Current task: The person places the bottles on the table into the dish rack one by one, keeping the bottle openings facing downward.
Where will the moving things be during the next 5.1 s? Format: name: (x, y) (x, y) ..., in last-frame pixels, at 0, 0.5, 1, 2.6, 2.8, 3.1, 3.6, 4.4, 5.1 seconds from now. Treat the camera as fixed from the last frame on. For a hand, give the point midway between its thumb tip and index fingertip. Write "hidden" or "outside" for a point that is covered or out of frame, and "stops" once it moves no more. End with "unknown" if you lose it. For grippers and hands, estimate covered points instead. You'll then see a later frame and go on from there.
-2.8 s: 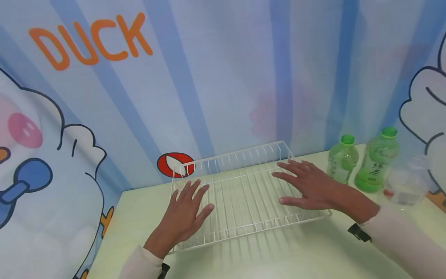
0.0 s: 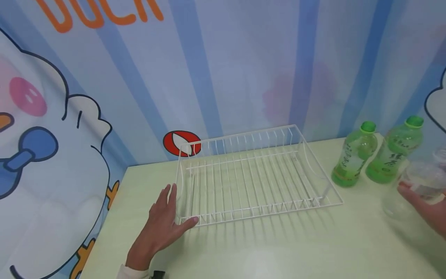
clear plastic bottle with red and white label: hidden (417, 189) (417, 189) hidden hidden (414, 168) (403, 161) (376, 153) (355, 148)

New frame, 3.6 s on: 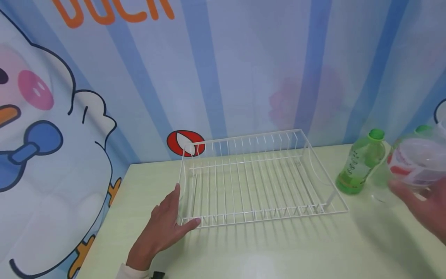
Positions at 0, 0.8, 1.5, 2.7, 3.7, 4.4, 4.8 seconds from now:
clear plastic bottle with red and white label: (411, 170) (384, 160) (362, 154) (343, 150) (324, 150) (312, 155) (306, 155)
right hand: (387, 164) (355, 158) (337, 153) (322, 151) (307, 152) (299, 157) (295, 156)

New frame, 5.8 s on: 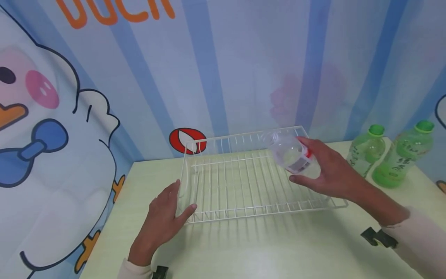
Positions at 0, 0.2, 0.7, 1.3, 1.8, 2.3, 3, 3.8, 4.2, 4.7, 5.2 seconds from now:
clear plastic bottle with red and white label: (295, 157) (292, 159) (286, 162) (281, 167) (275, 172) (272, 176) (264, 182) (259, 181) (264, 174) (261, 171) (260, 168)
left hand: (190, 189) (190, 189) (195, 186) (203, 178) (215, 174) (226, 176) (246, 181) (241, 183) (240, 180) (237, 178) (236, 178)
right hand: (288, 157) (286, 159) (282, 163) (281, 168) (277, 172) (273, 174) (265, 179) (265, 177) (282, 160) (282, 152) (283, 148)

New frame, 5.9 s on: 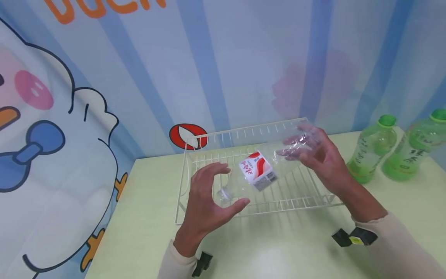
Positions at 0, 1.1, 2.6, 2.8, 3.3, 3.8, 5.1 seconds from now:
clear plastic bottle with red and white label: (268, 164) (280, 162) (299, 150) (299, 149) (300, 148) (301, 144) (304, 137)
left hand: (236, 180) (208, 190) (198, 193) stops
right hand: (290, 139) (300, 136) (315, 124) (315, 125) (314, 124) (313, 121) (310, 115)

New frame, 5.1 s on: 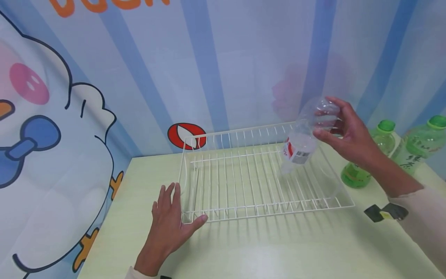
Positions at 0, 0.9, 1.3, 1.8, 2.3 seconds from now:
right hand: (311, 118) (307, 122) (305, 122) (299, 116) (298, 114)

